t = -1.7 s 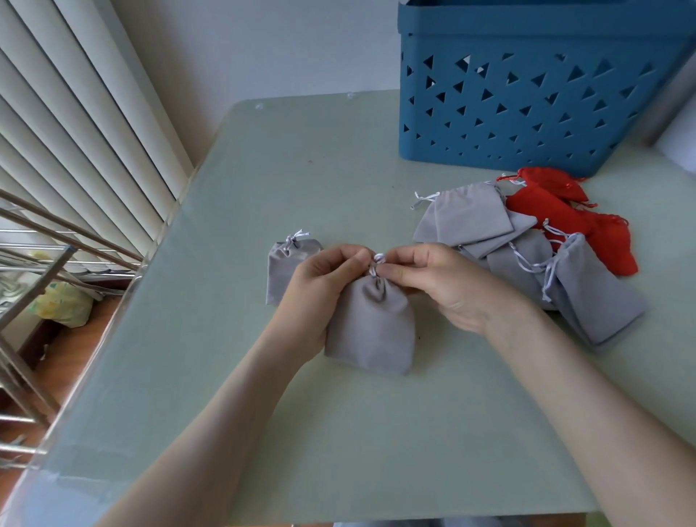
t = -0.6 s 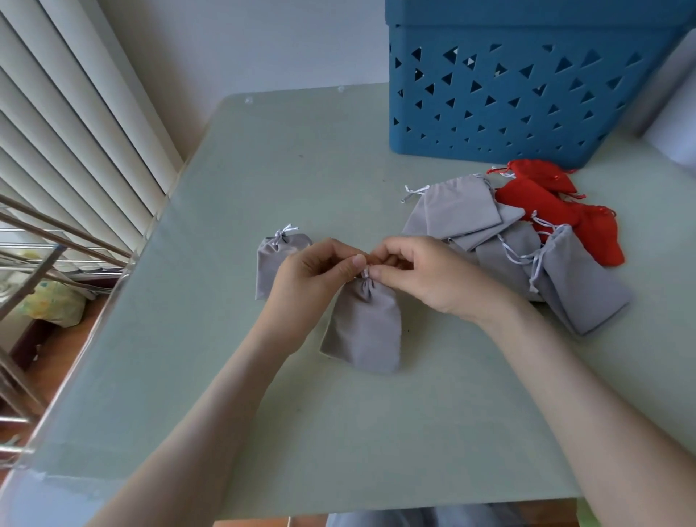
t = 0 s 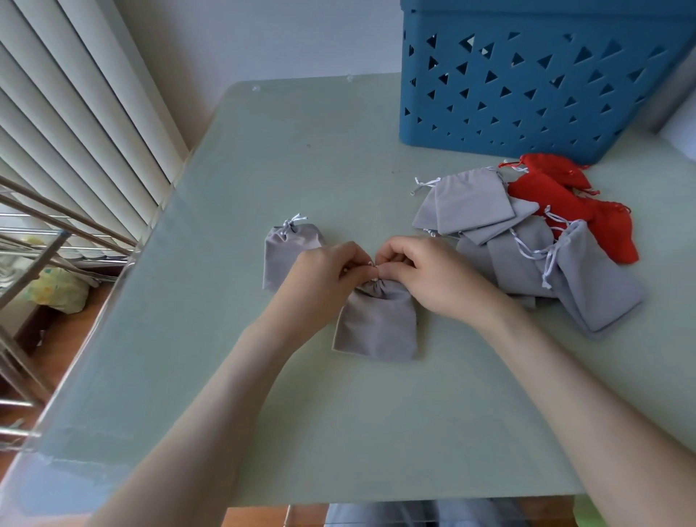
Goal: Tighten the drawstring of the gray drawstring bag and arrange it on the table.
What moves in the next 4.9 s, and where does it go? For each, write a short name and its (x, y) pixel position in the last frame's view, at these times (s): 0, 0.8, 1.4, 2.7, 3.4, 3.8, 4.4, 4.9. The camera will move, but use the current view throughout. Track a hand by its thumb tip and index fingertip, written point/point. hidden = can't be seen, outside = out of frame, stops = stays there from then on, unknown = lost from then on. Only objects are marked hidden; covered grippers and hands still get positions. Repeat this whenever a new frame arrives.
gray drawstring bag: (377, 321) (374, 314) (366, 303) (376, 282) (374, 277) (379, 273) (329, 257) (322, 233)
left hand: (374, 264)/(367, 264) (361, 263)/(352, 277) (364, 249)/(350, 268) (340, 236)/(341, 251) (339, 233)/(327, 257) (285, 250)/(253, 252) (289, 255)/(301, 224) (301, 245)/(313, 219)
right hand: (372, 267)/(375, 270) (367, 265)/(372, 271) (382, 247)/(360, 248) (383, 237)/(384, 243) (366, 249)/(368, 242) (391, 238)/(392, 235) (364, 217)/(363, 200) (396, 211)/(407, 191)

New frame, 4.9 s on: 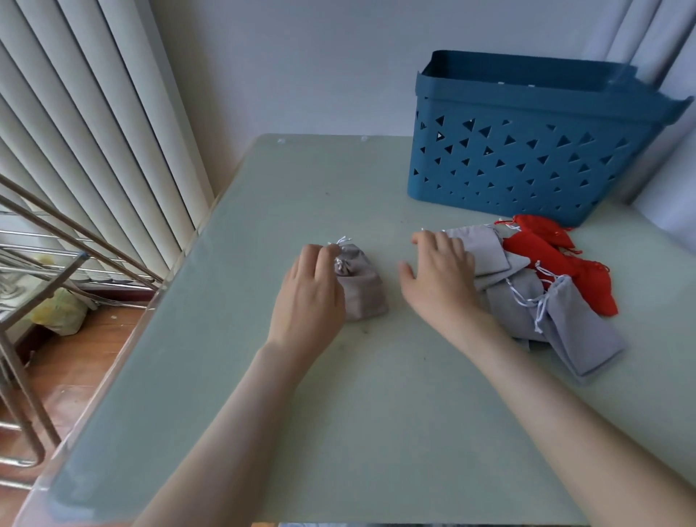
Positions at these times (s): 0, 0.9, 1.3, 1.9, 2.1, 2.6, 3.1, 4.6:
gray drawstring bag: (481, 249) (420, 276) (411, 306) (415, 309) (418, 312) (419, 363) (437, 385) (423, 357)
left hand: (324, 281)/(335, 259) (375, 241)/(405, 258) (374, 254)/(404, 262) (365, 255)/(400, 266) (351, 257)/(366, 279) (390, 281)/(406, 311) (436, 331)/(438, 336) (385, 269)/(400, 282)
right hand: (407, 257)/(417, 240) (429, 266)/(440, 236) (429, 257)/(411, 261) (442, 265)/(453, 251) (455, 267)/(469, 254) (424, 276)/(421, 279) (412, 273)/(391, 276) (399, 301)/(393, 281)

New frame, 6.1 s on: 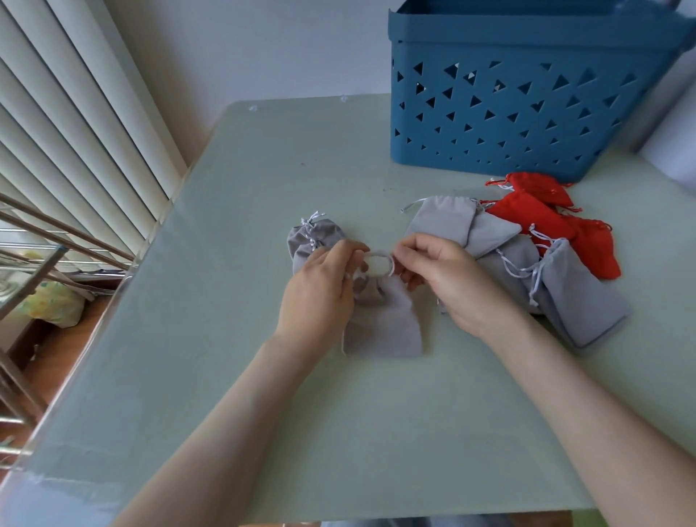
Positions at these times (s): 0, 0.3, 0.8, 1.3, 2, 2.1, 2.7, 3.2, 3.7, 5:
gray drawstring bag: (383, 317) (357, 269) (366, 283) (390, 331) (404, 340) (405, 341) (411, 320) (420, 325) (390, 319) (399, 327)
left hand: (349, 258)/(359, 251) (303, 228)/(322, 254) (338, 227)/(358, 251) (349, 252)/(364, 267) (371, 258)/(362, 268) (371, 256)/(360, 267) (377, 267)/(385, 264) (392, 276)/(398, 278) (376, 258)/(378, 260) (372, 268)/(390, 282)
right hand: (394, 251)/(390, 261) (426, 233)/(422, 245) (388, 266)/(395, 230) (410, 254)/(406, 249) (378, 269)/(361, 272) (378, 265)/(367, 272) (383, 260)/(378, 253) (380, 259)/(381, 259) (378, 273)/(362, 269) (380, 272)/(372, 262)

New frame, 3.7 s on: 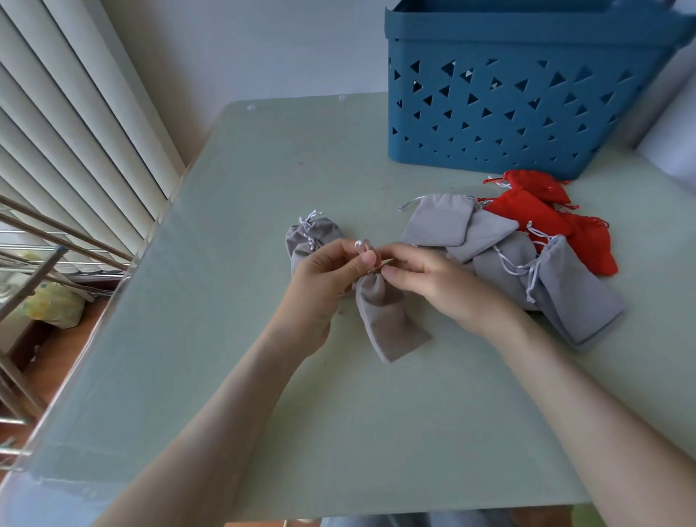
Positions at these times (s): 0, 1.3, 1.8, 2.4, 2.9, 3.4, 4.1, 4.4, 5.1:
gray drawstring bag: (388, 316) (397, 325) (395, 324) (394, 324) (379, 328) (368, 318) (380, 330) (380, 327) (379, 311)
left hand: (374, 256)/(376, 258) (370, 266)/(388, 280) (369, 256)/(385, 281) (370, 260)/(380, 276) (373, 252)/(387, 259) (370, 255)/(375, 260) (366, 271)/(368, 283) (371, 265)/(369, 270) (363, 253)/(362, 256)
right hand: (376, 271)/(359, 267) (377, 270)/(369, 260) (376, 267)/(374, 265) (374, 261)/(378, 254) (373, 265)/(370, 277) (394, 261)/(381, 275) (374, 281)/(381, 284) (379, 269)/(380, 275) (376, 260)/(364, 256)

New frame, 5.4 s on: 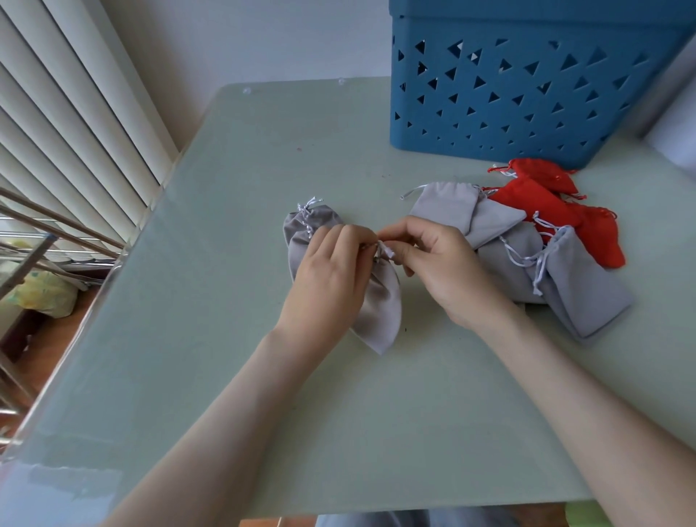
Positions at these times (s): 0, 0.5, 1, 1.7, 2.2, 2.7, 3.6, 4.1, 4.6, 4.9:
gray drawstring bag: (377, 304) (379, 303) (374, 299) (366, 286) (371, 274) (328, 248) (297, 234) stops
gray drawstring bag: (445, 206) (445, 206) (445, 206) (445, 206) (445, 206) (445, 206) (445, 206) (349, 213) (371, 240) (392, 269)
left hand: (362, 239)/(363, 246) (363, 239)/(363, 246) (370, 239)/(359, 237) (337, 243)/(339, 241) (315, 207)/(316, 225) (277, 204)/(283, 231) (306, 241)/(290, 209) (343, 217)/(369, 245) (357, 241)/(376, 224) (380, 231)/(401, 239)
right hand: (376, 244)/(367, 238) (376, 245)/(372, 245) (379, 243)/(374, 250) (389, 238)/(386, 245) (384, 257)/(384, 222) (361, 261)/(341, 253) (406, 245)/(414, 245) (394, 248)/(357, 209) (406, 205)/(414, 216) (398, 222)/(385, 227)

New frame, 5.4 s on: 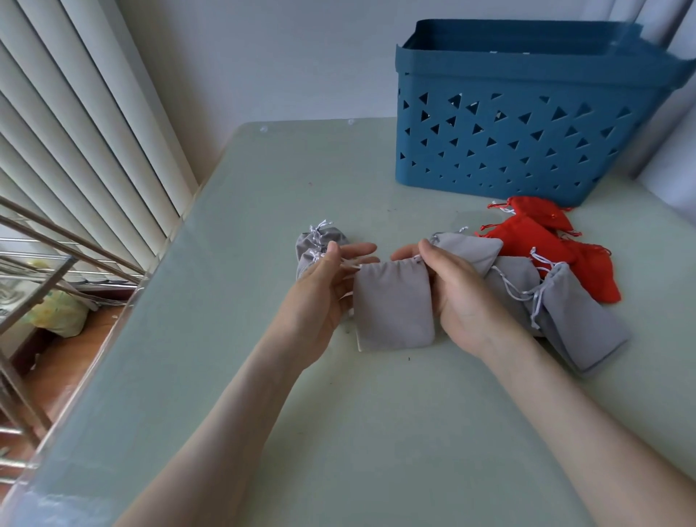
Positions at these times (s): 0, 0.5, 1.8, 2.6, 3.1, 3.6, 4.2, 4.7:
gray drawstring bag: (394, 304) (395, 302) (399, 352) (394, 349) (406, 336) (393, 358) (406, 350) (403, 355)
left hand: (337, 241)/(375, 252) (309, 235)/(335, 262) (391, 277)/(406, 295) (372, 266)/(399, 279) (350, 256)/(369, 264) (371, 269)/(379, 275) (371, 278)/(365, 273) (382, 280)/(375, 281)
right hand: (410, 242)/(392, 259) (438, 243)/(439, 253) (377, 296)/(373, 275) (400, 261)/(395, 262) (376, 293)/(369, 290) (386, 297)/(378, 283) (380, 294)/(382, 279) (384, 288)/(373, 285)

